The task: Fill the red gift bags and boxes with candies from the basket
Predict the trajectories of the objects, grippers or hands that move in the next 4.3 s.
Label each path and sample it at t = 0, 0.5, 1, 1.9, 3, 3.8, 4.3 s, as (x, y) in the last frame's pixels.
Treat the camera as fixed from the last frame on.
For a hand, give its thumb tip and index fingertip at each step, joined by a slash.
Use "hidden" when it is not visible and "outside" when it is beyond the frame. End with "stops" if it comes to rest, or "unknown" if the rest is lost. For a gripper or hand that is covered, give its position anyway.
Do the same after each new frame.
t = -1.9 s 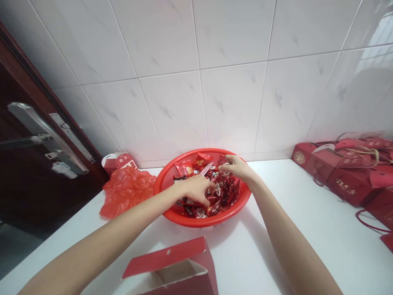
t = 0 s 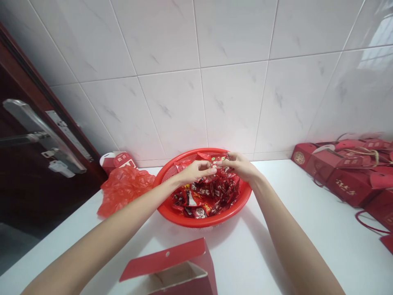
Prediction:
left hand: (219, 172)/(211, 176) (202, 199)/(208, 195) (208, 180)/(207, 186) (211, 201)/(215, 195) (213, 168)/(213, 162) (216, 170)/(213, 169) (216, 167)/(212, 173)

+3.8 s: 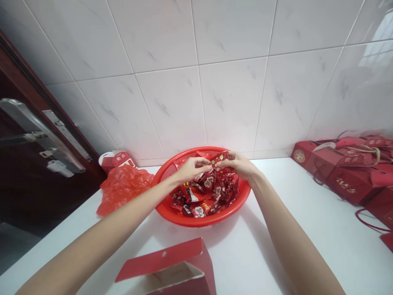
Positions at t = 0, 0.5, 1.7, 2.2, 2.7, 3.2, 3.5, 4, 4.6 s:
handful of red wrapped candies: (219, 161) (219, 161) (220, 163) (221, 162) (221, 162) (220, 162) (219, 162) (221, 163) (191, 168)
left hand: (215, 169)/(213, 168) (214, 166)/(211, 172) (185, 202)/(203, 193) (187, 195)/(203, 191) (194, 187)/(205, 183) (199, 199)/(208, 194) (202, 202)/(209, 196) (200, 198)/(202, 195) (187, 184)/(192, 170)
right hand: (217, 165)/(217, 161) (217, 164)/(217, 159) (218, 166)/(217, 161) (218, 167)/(216, 161) (217, 166)/(217, 161) (217, 166)/(216, 161) (216, 167)/(216, 162) (217, 169)/(216, 161) (188, 173)/(188, 163)

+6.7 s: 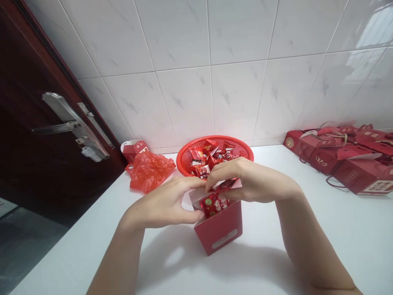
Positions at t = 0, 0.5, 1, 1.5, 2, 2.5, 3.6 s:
red gift box with window: (218, 222) (219, 223) (219, 223) (218, 224) (217, 213) (220, 213) (222, 206)
left hand: (201, 211)/(210, 201) (204, 211)/(213, 202) (204, 211)/(215, 199) (205, 209)/(218, 195) (206, 195)/(214, 180) (211, 193)/(217, 175) (215, 189)/(216, 182)
right hand: (220, 196)/(207, 199) (223, 196)/(209, 197) (221, 186)/(211, 196) (225, 198)/(216, 211) (230, 180)/(227, 170) (226, 194)/(228, 187) (236, 189)/(233, 186)

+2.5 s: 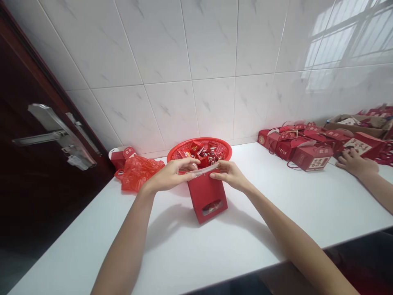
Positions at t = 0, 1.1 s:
right hand: (209, 175)/(212, 172) (216, 170)/(215, 171)

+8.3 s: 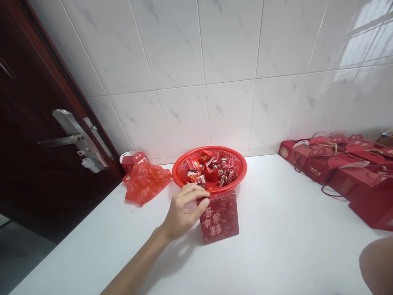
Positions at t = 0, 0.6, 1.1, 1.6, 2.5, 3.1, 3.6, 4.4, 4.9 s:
left hand: (208, 199)/(212, 199) (207, 192)/(211, 190) (208, 191)/(211, 196) (207, 194)/(211, 201) (200, 198)/(205, 188) (203, 178)/(204, 182) (205, 172)/(204, 180) (208, 194)/(209, 185) (208, 185)/(206, 166)

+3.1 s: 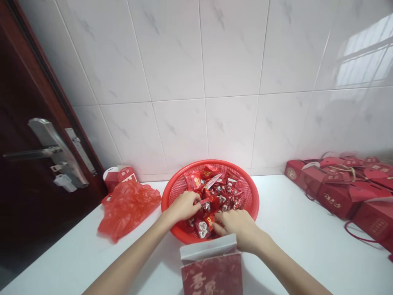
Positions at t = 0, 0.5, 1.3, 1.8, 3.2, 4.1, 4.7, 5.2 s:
left hand: (197, 205)/(198, 211) (200, 199)/(198, 209) (202, 231)/(204, 216) (203, 217)/(201, 191) (201, 190)/(205, 190) (214, 210)/(213, 202) (231, 210)/(234, 207) (207, 186)/(206, 182)
right hand: (216, 220)/(222, 231) (214, 235)/(220, 241) (216, 238)/(214, 226) (216, 223)/(211, 206) (221, 195)/(218, 188) (231, 187)/(230, 180) (231, 181)/(233, 177) (231, 181)/(233, 177)

